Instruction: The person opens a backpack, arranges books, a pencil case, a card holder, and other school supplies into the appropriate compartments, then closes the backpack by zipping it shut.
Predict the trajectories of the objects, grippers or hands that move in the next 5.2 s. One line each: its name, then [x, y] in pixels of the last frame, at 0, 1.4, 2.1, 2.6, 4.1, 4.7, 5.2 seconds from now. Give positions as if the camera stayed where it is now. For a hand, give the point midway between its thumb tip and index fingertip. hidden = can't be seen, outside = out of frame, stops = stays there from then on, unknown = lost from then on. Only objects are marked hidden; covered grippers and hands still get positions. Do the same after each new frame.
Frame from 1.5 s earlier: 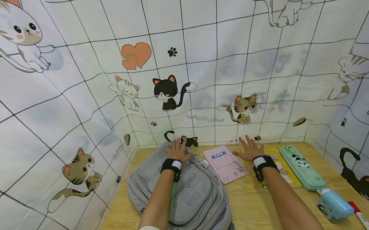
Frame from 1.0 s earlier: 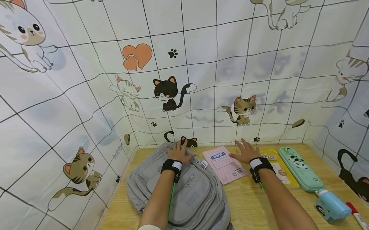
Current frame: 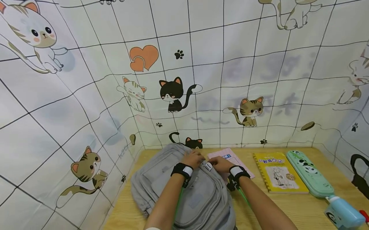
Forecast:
right hand: [211, 167] [217, 169] [212, 168] [217, 172] [230, 194] [230, 205] [229, 206]

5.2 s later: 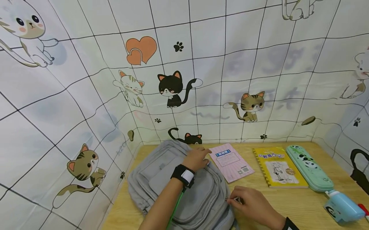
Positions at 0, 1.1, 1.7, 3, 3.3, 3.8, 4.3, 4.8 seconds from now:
left hand: [213, 160] [225, 200] [219, 208] [204, 223] [206, 223] [204, 223] [190, 225] outside
right hand: [230, 202] [227, 191] [227, 190] [229, 190] [224, 189] [212, 221] [214, 215] [215, 213]

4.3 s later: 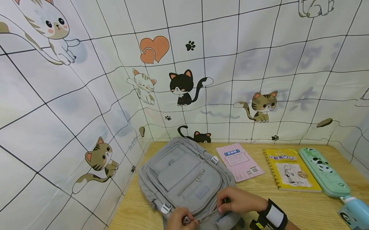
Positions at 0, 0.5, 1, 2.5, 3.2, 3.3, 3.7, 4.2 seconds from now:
pink notebook: [240, 162] [240, 162] [240, 162] [240, 162] [240, 162] [240, 162] [238, 161] [252, 153]
left hand: [197, 221] [182, 225] [171, 222] [174, 189] [193, 171] [190, 167] [186, 164] [186, 163]
right hand: [221, 212] [221, 210] [221, 204] [215, 185] [245, 151] [248, 157] [248, 163] [256, 147]

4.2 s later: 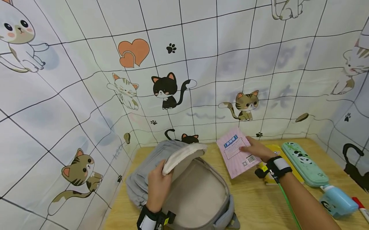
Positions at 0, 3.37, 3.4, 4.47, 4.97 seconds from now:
pink notebook: [238, 152] [180, 180] stops
yellow spiral notebook: [283, 163] [283, 163] [283, 163] [261, 162] [257, 156]

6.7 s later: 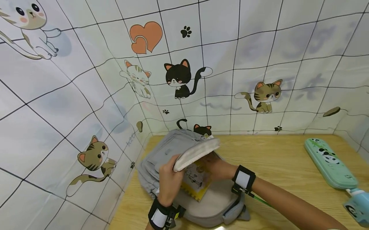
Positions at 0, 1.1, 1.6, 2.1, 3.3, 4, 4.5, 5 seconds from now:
left hand: [187, 159] [194, 166] [196, 168] [213, 195] [164, 206] [169, 211] [177, 216] [181, 216]

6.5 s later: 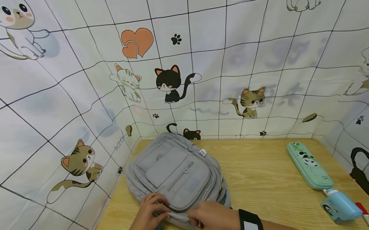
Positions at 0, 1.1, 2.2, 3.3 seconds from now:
left hand: [174, 216] [192, 222] [196, 216] [231, 180]
right hand: [197, 228] [215, 210] [231, 179] [228, 189]

